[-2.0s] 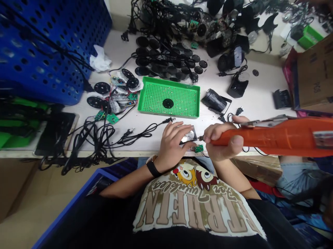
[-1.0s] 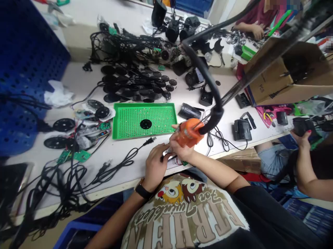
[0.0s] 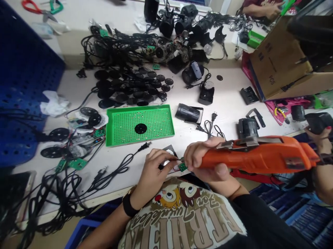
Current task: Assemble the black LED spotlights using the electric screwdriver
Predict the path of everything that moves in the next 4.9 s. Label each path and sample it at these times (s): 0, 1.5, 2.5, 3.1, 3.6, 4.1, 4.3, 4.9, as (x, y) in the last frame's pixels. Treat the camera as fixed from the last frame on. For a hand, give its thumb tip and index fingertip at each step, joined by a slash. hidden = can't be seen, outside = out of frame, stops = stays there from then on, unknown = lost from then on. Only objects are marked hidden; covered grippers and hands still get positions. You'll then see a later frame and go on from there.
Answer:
orange electric screwdriver: (252, 156) hidden (190, 126) (193, 105) (199, 130) (206, 134) (203, 133) (201, 122)
white LED module with wired circuit board and cord: (168, 162) (166, 160) (164, 160) (150, 163) (172, 177) (166, 161) (168, 161) (164, 159)
left hand: (175, 160)/(175, 160) (164, 158)/(163, 155) (161, 162)/(164, 155) (155, 170)/(150, 152) (172, 191)/(170, 158) (174, 167)/(173, 154) (171, 181)/(176, 157) (142, 129)/(136, 125)

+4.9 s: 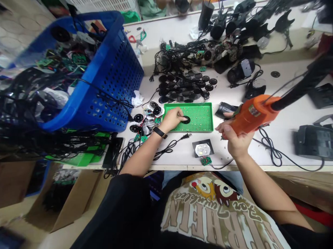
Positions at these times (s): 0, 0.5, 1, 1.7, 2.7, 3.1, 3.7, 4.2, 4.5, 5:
orange electric screwdriver: (251, 116) (224, 101) (222, 103) (268, 134) (254, 148) (251, 149) (250, 155) (252, 149) (253, 146) (236, 97)
black perforated disc: (185, 120) (176, 116) (177, 133) (205, 150) (205, 151) (206, 151) (206, 151) (205, 150) stops
left hand: (186, 120)/(182, 116) (178, 116)/(177, 110) (184, 138)/(178, 127) (208, 154)/(209, 141) (207, 154)/(209, 143) (208, 154)/(210, 143) (208, 153)/(210, 147) (207, 153)/(209, 147) (207, 154)/(208, 144) (204, 153)/(204, 139)
right hand: (223, 125)/(223, 129) (203, 108)/(205, 105) (201, 110)/(203, 107) (242, 134)/(237, 121) (222, 148)/(216, 138) (220, 150)/(216, 143) (211, 152)/(213, 142) (211, 150)/(211, 140) (215, 146)/(212, 147) (222, 137)/(233, 123)

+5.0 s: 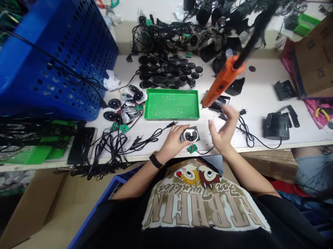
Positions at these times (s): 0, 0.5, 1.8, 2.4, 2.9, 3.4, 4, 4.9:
white LED module with wired circuit board and cord: (190, 136) (195, 139) (255, 135) (241, 137) (235, 143) (188, 142) (195, 126) (179, 130)
black perforated disc: (190, 136) (195, 143) (254, 134) (240, 136) (234, 147) (187, 142) (195, 119) hidden
black housing half with lens: hidden hidden (243, 84) (238, 81) (213, 139) (181, 141) (177, 134) (181, 133)
left hand: (191, 140)/(191, 126) (191, 145)/(190, 131) (233, 118)/(233, 105) (244, 74)/(239, 76) (204, 144)/(208, 133) (184, 138)/(185, 133) (171, 121)/(179, 118) (167, 120)/(182, 118)
right hand: (208, 121)/(219, 107) (203, 143)/(201, 139) (261, 130)/(255, 135) (253, 133)/(244, 138) (241, 137)/(239, 140) (199, 137)/(193, 136) (200, 126)/(200, 128) (187, 126)/(187, 129)

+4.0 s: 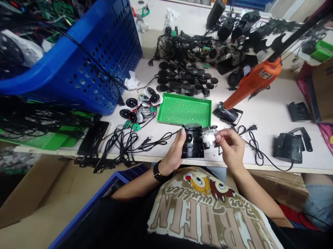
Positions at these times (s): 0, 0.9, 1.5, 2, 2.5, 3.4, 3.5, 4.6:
white LED module with wired circuit board and cord: (210, 137) (192, 138) (193, 140) (194, 140) (197, 142) (199, 146) (199, 145) (200, 142)
black housing half with lens: (192, 142) (194, 141) (196, 143) (197, 143) (202, 145) (203, 143) stops
left hand: (186, 128)/(193, 126) (181, 126)/(195, 125) (183, 126)/(198, 127) (184, 128)/(197, 127) (193, 127)/(201, 130) (200, 139)/(194, 126) (202, 143)/(193, 124) (201, 137)/(196, 126)
right hand: (215, 137)/(214, 139) (200, 134)/(199, 137) (202, 135)/(200, 138) (201, 135)/(200, 138) (206, 136)/(201, 140) (206, 144)/(207, 138) (207, 149)/(211, 130) (211, 141)/(204, 133)

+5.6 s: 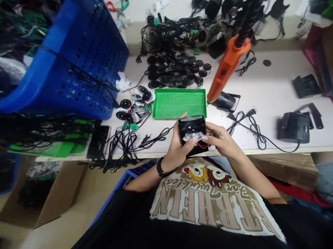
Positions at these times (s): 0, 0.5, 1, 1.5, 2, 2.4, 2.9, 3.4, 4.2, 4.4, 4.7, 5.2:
white LED module with wired circuit board and cord: (193, 137) (193, 137) (193, 134) (193, 132) (191, 134) (189, 132) (188, 131) (179, 125) stops
black housing half with lens: (193, 135) (194, 135) (192, 135) (191, 131) (190, 132) (190, 131) (188, 129) (177, 124) (179, 125) (180, 123) (175, 123) (175, 124)
left hand: (196, 137)/(186, 114) (177, 125)/(190, 114) (179, 123)/(189, 118) (181, 128)/(182, 110) (193, 132)/(182, 110) (189, 130)/(182, 111) (191, 126)/(184, 114) (170, 117)/(171, 113) (170, 117)/(172, 107) (186, 132)/(173, 108) (186, 131)/(171, 109) (192, 132)/(157, 111)
right hand: (199, 137)/(192, 126) (193, 140)/(187, 134) (190, 137)/(182, 137) (203, 141)/(208, 116) (208, 123)/(199, 111) (203, 131)/(196, 117) (203, 127)/(196, 118) (208, 133)/(201, 124) (190, 133)/(188, 137) (187, 137)/(188, 134) (196, 140)/(194, 132) (197, 136)/(194, 129)

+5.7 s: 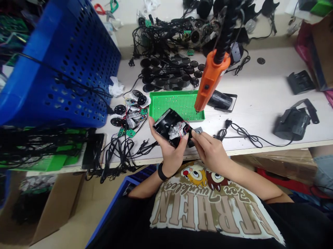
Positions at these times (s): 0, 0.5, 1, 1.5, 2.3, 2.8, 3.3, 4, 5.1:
white LED module with wired circuit board and cord: (176, 130) (177, 129) (178, 126) (175, 127) (177, 126) (178, 124) (183, 130) (180, 131) hidden
black housing half with lens: (172, 129) (173, 127) (174, 124) (170, 124) (174, 124) (177, 123) (181, 127) (180, 128) (180, 133)
black housing half with bracket: (222, 101) (222, 101) (222, 101) (222, 101) (222, 101) (225, 102) (225, 106) (227, 99) (190, 124)
left hand: (191, 133)/(151, 116) (190, 131)/(154, 113) (190, 130)/(158, 111) (189, 129)/(151, 109) (189, 131)/(159, 109) (190, 130)/(168, 109) (191, 137)/(173, 112) (159, 127)/(169, 109) (164, 135)/(167, 115)
right hand: (195, 141)/(188, 133) (199, 141)/(188, 132) (197, 138)/(189, 132) (195, 134)/(190, 133) (197, 138)/(190, 138) (226, 105)/(229, 97) (231, 108)/(219, 105) (224, 109)/(233, 93) (191, 146)/(203, 117)

